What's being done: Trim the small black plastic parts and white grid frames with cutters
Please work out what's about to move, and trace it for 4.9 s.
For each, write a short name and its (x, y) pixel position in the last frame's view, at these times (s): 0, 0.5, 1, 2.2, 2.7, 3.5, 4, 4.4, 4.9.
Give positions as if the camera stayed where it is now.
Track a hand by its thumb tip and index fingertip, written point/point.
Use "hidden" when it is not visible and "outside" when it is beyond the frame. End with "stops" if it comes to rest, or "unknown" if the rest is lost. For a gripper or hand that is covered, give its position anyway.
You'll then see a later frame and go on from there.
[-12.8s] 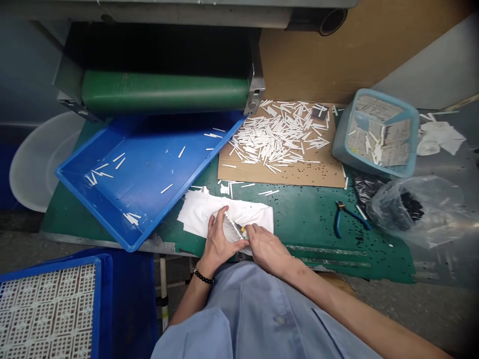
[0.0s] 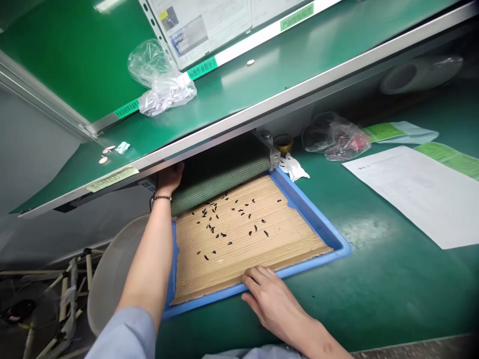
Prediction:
handful of small black plastic parts: hidden hidden hidden hidden (204, 235) (207, 240) (224, 252) (209, 258) hidden
left hand: (184, 165)/(179, 163) (142, 244)/(137, 237) (204, 236)/(207, 229) (214, 232)/(216, 232) (205, 228)/(209, 228) (208, 235)/(208, 235) (220, 238)/(225, 243) (207, 242)/(208, 248) (200, 256)/(201, 262)
right hand: (249, 293)/(243, 288) (259, 289)/(251, 279) (255, 280)/(251, 273) (258, 235)/(258, 235) (260, 238)/(258, 240) (270, 245)/(266, 245) (233, 254)/(230, 252) (214, 256)/(208, 257) (218, 251)/(218, 251)

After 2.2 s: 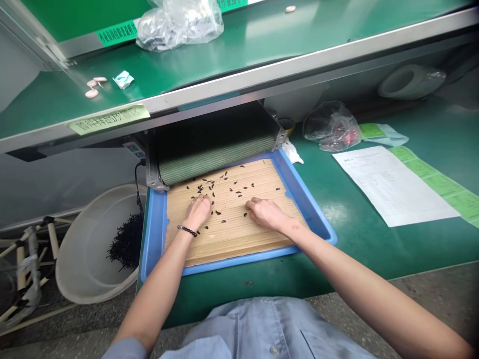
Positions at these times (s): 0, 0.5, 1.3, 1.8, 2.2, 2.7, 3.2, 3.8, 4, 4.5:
handful of small black plastic parts: hidden (201, 205) (205, 210) (221, 222) (205, 226) hidden hidden (186, 210) hidden hidden
left hand: (209, 205)/(210, 204) (202, 199)/(206, 199) (206, 206)/(206, 206) (216, 209)/(223, 213) (203, 212)/(205, 217) (195, 226)/(195, 231) (199, 230)/(196, 236) (190, 202)/(193, 198) (202, 185)/(203, 184) (205, 182)/(204, 185)
right hand: (253, 209)/(252, 209) (255, 212)/(251, 213) (264, 218)/(258, 218) (232, 223)/(229, 221) (216, 224)/(209, 224) (214, 221)/(212, 222) (205, 219)/(204, 216) (215, 191)/(211, 189) (213, 192)/(209, 188) (213, 193)/(209, 191)

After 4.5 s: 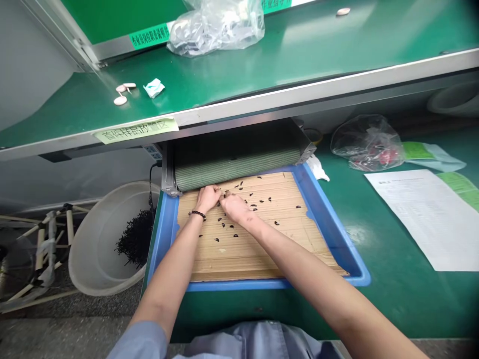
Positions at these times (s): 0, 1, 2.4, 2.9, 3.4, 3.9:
left hand: (219, 191)/(218, 194) (220, 189)/(222, 191) (219, 187)/(220, 192) (223, 188)/(222, 192) (223, 189)/(225, 189) (240, 186)/(239, 189)
right hand: (227, 203)/(222, 201) (256, 203)/(252, 205) (248, 186)/(244, 186) (250, 192)/(246, 189) (257, 185)/(253, 180) (258, 187)/(253, 187)

